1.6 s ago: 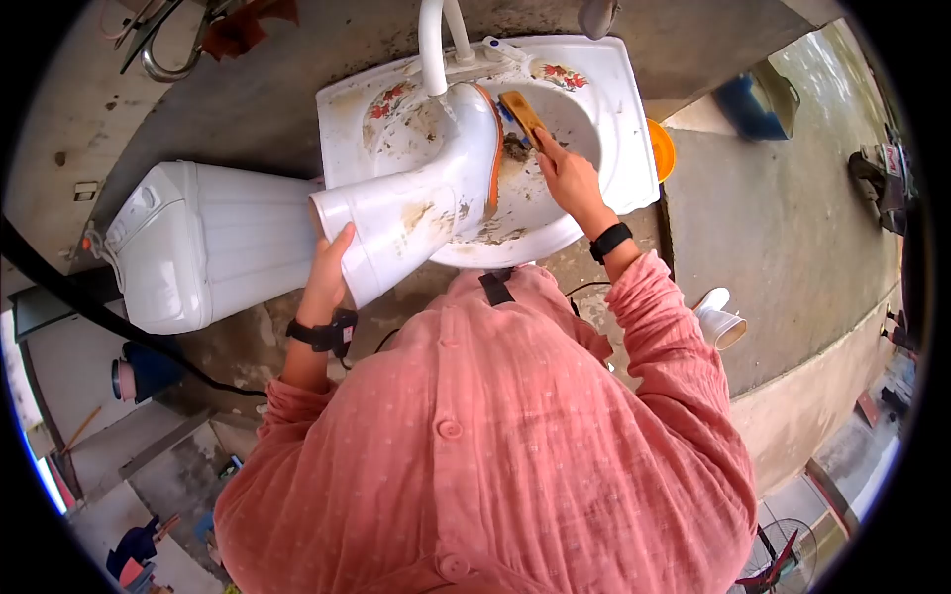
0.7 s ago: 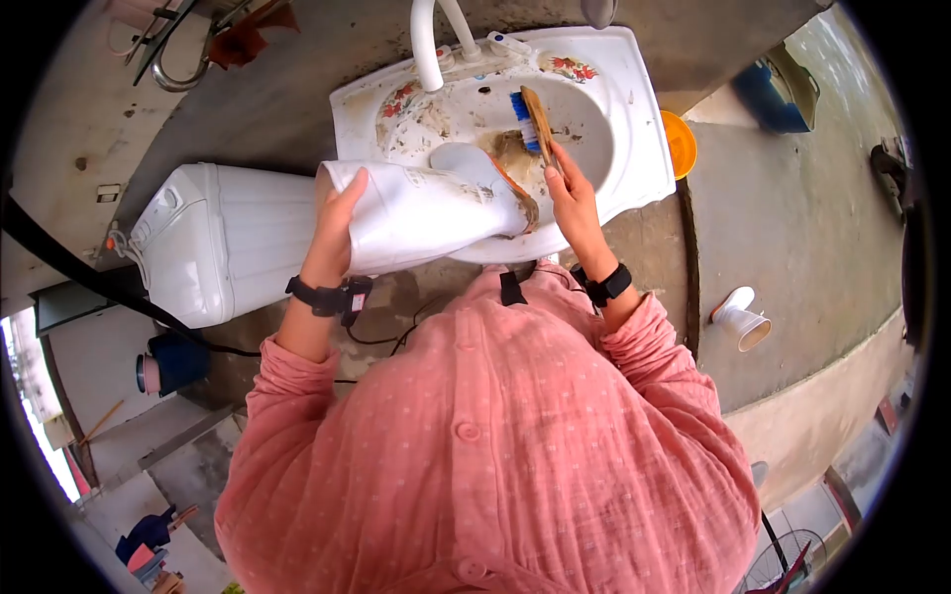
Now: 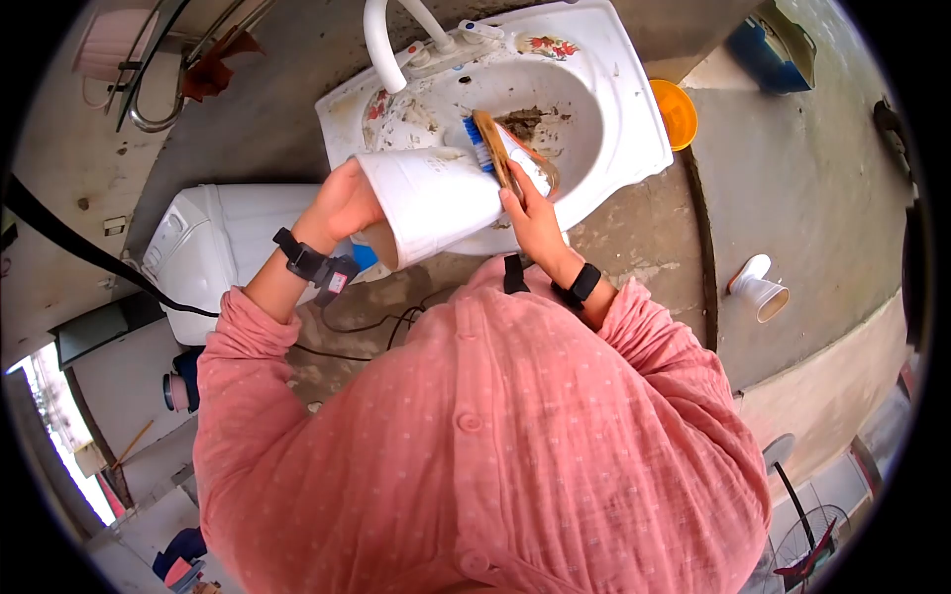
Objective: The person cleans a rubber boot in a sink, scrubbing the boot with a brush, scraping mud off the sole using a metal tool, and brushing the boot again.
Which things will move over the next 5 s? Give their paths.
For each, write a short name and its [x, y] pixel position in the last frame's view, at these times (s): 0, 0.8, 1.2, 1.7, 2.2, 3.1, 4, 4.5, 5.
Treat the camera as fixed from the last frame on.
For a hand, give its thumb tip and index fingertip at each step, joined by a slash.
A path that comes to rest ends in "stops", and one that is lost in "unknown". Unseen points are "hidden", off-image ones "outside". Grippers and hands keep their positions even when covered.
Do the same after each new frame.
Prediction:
white rubber boot with orange sole: [446, 196] [436, 161] [437, 155] [428, 153] [434, 158] [445, 194] [444, 176] [386, 194] [370, 177]
wooden scrub brush with blue bristles: [492, 151] [499, 148] [475, 132] [442, 110] [462, 139] [527, 142] [569, 128] [481, 116] [478, 132]
left hand: [367, 153]/[407, 155] [374, 141]/[385, 105] [382, 129]/[393, 99] [384, 114]/[419, 121] [383, 112]/[410, 115] [386, 187]/[399, 180] [371, 182]/[392, 169] [304, 242]/[324, 229] [286, 179]/[299, 176]
right hand: [505, 192]/[515, 163] [507, 176]/[508, 151] [490, 162]/[492, 138] [455, 126]/[446, 121] [486, 179]/[492, 149] [543, 172]/[542, 148] [573, 167]/[585, 149] [499, 160]/[512, 121] [459, 153]/[491, 137]

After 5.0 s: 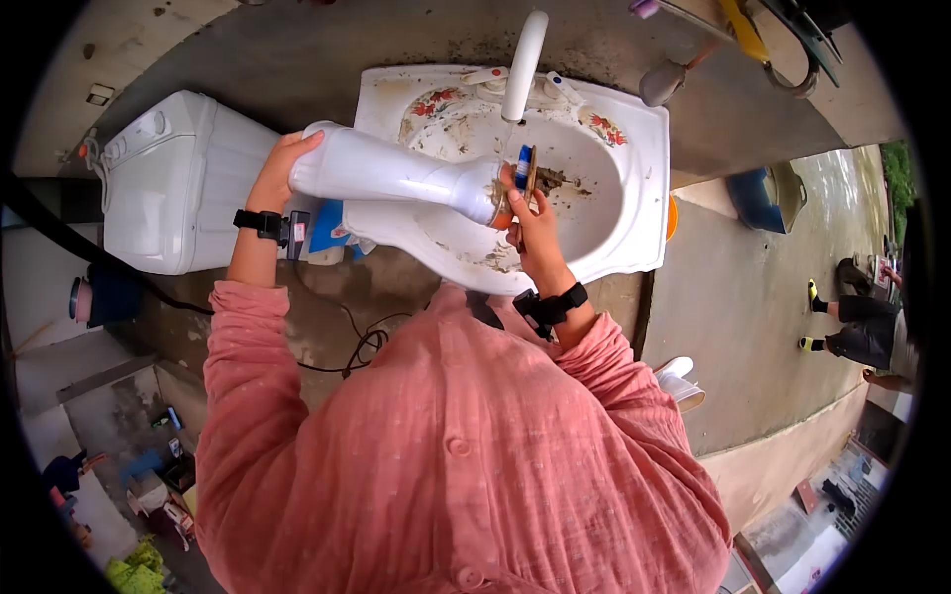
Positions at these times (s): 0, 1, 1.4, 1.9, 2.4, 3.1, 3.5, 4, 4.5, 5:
white rubber boot with orange sole: [404, 174] [406, 142] [424, 149] [420, 154] [421, 163] [443, 159] [448, 165] [444, 179] [455, 174] [428, 179]
wooden scrub brush with blue bristles: [526, 180] [559, 155] [532, 142] [531, 143] [531, 164] [539, 169] [535, 188] [517, 168] [535, 196] [557, 146]
left hand: [320, 134]/[330, 137] [477, 161]/[478, 134] [490, 171]/[489, 164] [490, 169]/[493, 167] [478, 195]/[488, 188] [491, 146]/[475, 133] [479, 144]/[460, 131] [488, 160]/[468, 142] [483, 156]/[466, 136] [485, 174]/[473, 157]
right hand: [508, 194]/[528, 187] [531, 212]/[558, 176] [528, 187]/[535, 156] [532, 180]/[538, 153] [538, 185]/[536, 170] [534, 229]/[545, 193] [522, 241]/[539, 206] [506, 229]/[531, 190] [526, 241]/[543, 205] [546, 203]/[558, 164]

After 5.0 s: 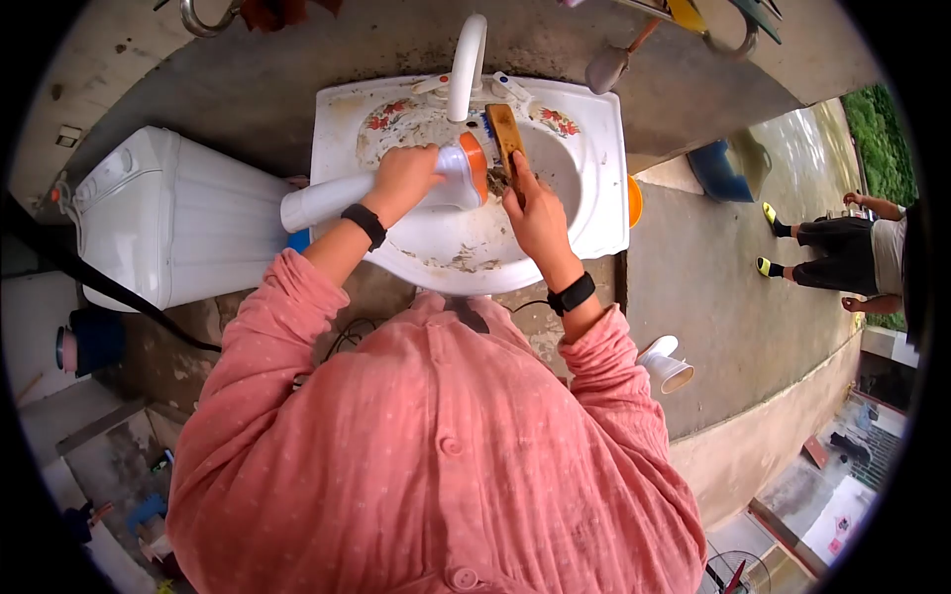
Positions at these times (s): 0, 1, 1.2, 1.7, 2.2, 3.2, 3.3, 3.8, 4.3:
white rubber boot with orange sole: [386, 189] [376, 136] [375, 141] [398, 135] [403, 127] [401, 138] [397, 139] [386, 160] [370, 183]
wooden scrub brush with blue bristles: [507, 141] [451, 188] [452, 190] [488, 192] [477, 190] [476, 181] [499, 176] [517, 172] [480, 193]
left hand: [441, 178]/[428, 162] [375, 181]/[372, 139] [391, 183]/[379, 167] [415, 171]/[411, 160] [421, 163]/[418, 154] [420, 178]/[411, 167] [415, 177]/[405, 167] [384, 170]/[399, 176] [393, 171]/[413, 185]
right hand: [502, 197]/[510, 158] [462, 235]/[469, 197] [457, 235]/[463, 200] [484, 240]/[485, 204] [496, 220]/[498, 193] [484, 201]/[487, 186] [481, 206]/[483, 191] [510, 200]/[527, 179] [476, 209]/[471, 199]

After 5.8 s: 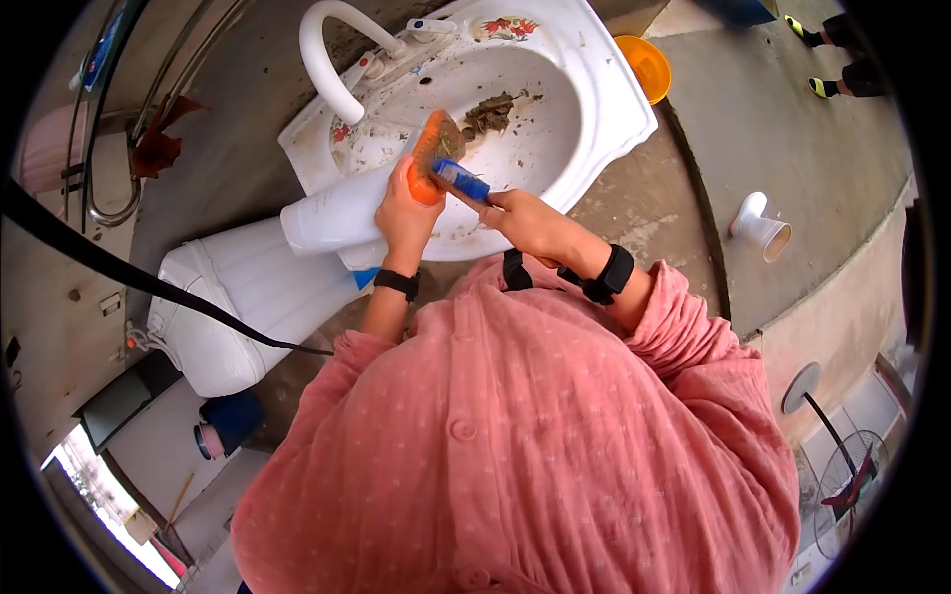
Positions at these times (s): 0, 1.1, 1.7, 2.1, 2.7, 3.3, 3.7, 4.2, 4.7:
white rubber boot with orange sole: [369, 200] [364, 204] [368, 201] [368, 198] [358, 198] [349, 214] stops
wooden scrub brush with blue bristles: [468, 187] [452, 174] [467, 151] [486, 126] [491, 151] [521, 109] [545, 111] [534, 105] [494, 129]
left hand: [441, 193]/[408, 156] [440, 194]/[406, 170] [445, 179]/[410, 150] [441, 182]/[406, 152] [432, 179]/[402, 141] [422, 181]/[388, 145] [427, 182]/[394, 151] stops
right hand: [484, 212]/[492, 219] [449, 195]/[464, 202] [467, 169]/[481, 179] [475, 141]/[482, 162] [489, 167]/[501, 176] [510, 117]/[515, 127] [538, 118]/[539, 121] [528, 111]/[530, 119] [490, 131]/[492, 139]

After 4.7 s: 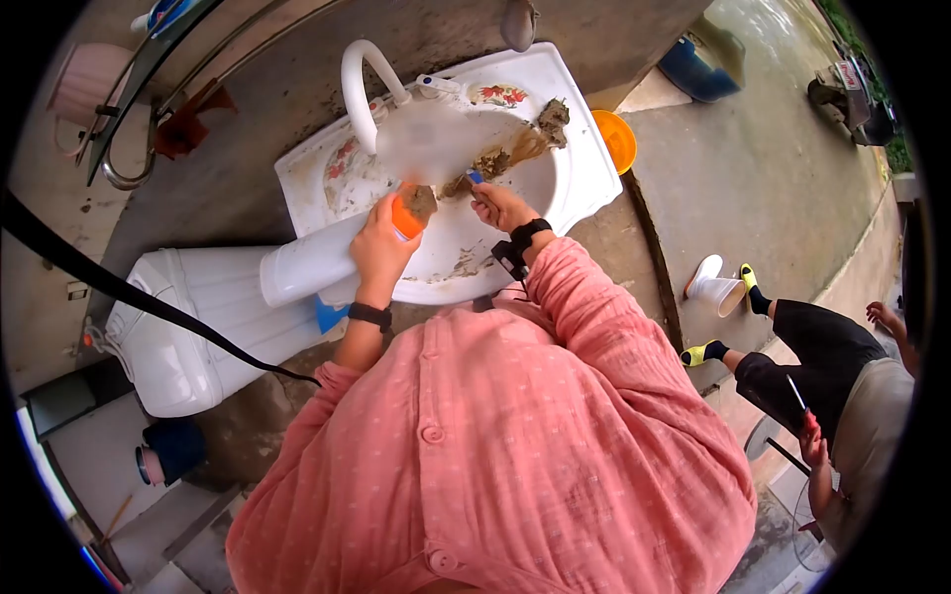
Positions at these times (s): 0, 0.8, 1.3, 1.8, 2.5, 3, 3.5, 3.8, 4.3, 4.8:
white rubber boot with orange sole: [342, 249] [345, 251] [345, 251] [345, 253] [326, 256] [325, 262] [327, 264] [328, 263] [329, 266] [326, 256]
wooden scrub brush with blue bristles: [477, 186] [549, 139] [485, 184] [545, 144] [468, 186] [462, 194] [476, 200] [489, 208] [469, 241] [426, 237]
left hand: [417, 229]/[394, 193] [419, 233]/[397, 196] [421, 234]/[398, 197] [422, 235]/[399, 199] [397, 229]/[374, 194] [399, 236]/[373, 198] [402, 238]/[373, 202] [401, 238]/[375, 201] [401, 252]/[371, 221] [387, 261]/[364, 225]
right hand: [473, 187]/[474, 195] [544, 147]/[541, 153] [483, 189]/[488, 196] [545, 159]/[542, 161] [470, 198]/[471, 204] [480, 217]/[482, 210] [491, 213]/[493, 208] [509, 219]/[511, 217] [507, 258]/[506, 247] [463, 264]/[451, 230]

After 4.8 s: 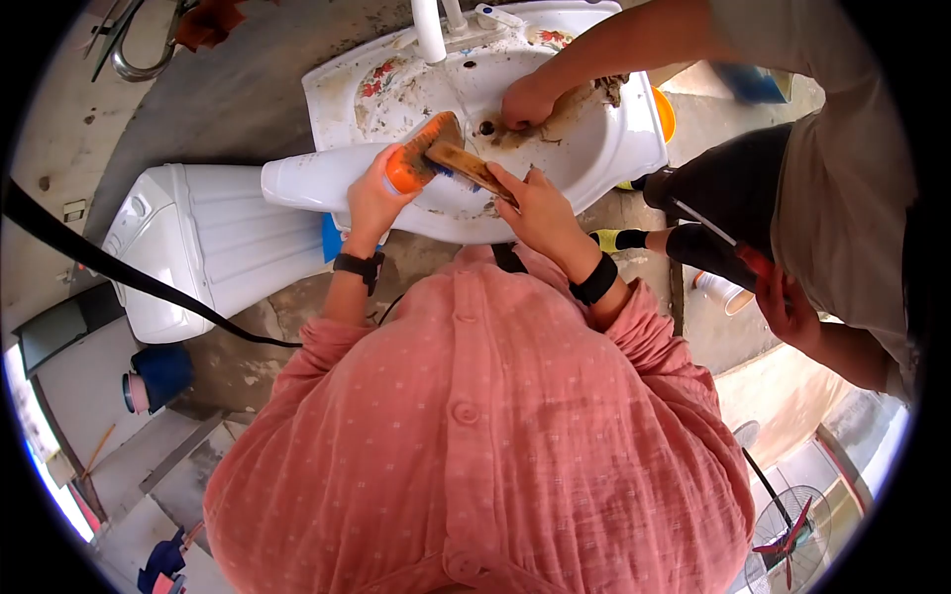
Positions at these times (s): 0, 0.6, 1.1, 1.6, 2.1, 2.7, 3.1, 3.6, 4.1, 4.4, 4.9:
white rubber boot with orange sole: [351, 175] [346, 166] [351, 166] [355, 165] [357, 169] [363, 166] [367, 160] [366, 165] [366, 167] [368, 164] [374, 159]
wooden scrub brush with blue bristles: [468, 168] [450, 157] [512, 147] [520, 145] stops
red-handled metal screwdriver: [737, 247] [737, 247] [737, 247] [660, 163] [642, 182] [542, 183] [553, 172] [583, 180] [581, 170] [575, 172] [598, 170]
left hand: [418, 189]/[399, 146] [424, 175]/[402, 140] [440, 165]/[420, 116] [443, 169]/[423, 119] [440, 175]/[413, 136] [446, 174]/[417, 135] [450, 167]/[423, 126] [451, 161]/[424, 124] [455, 156]/[426, 119] [455, 153]/[425, 118] [463, 147]/[435, 108]
right hand: [504, 203]/[497, 165] [495, 190]/[482, 168] [531, 185]/[534, 172] [598, 151]/[594, 133] [615, 180]/[617, 179] [519, 203]/[503, 172] [508, 189]/[504, 163] [527, 180]/[529, 172] [522, 172]/[524, 169] [505, 173]/[507, 168] [527, 164]/[528, 161]

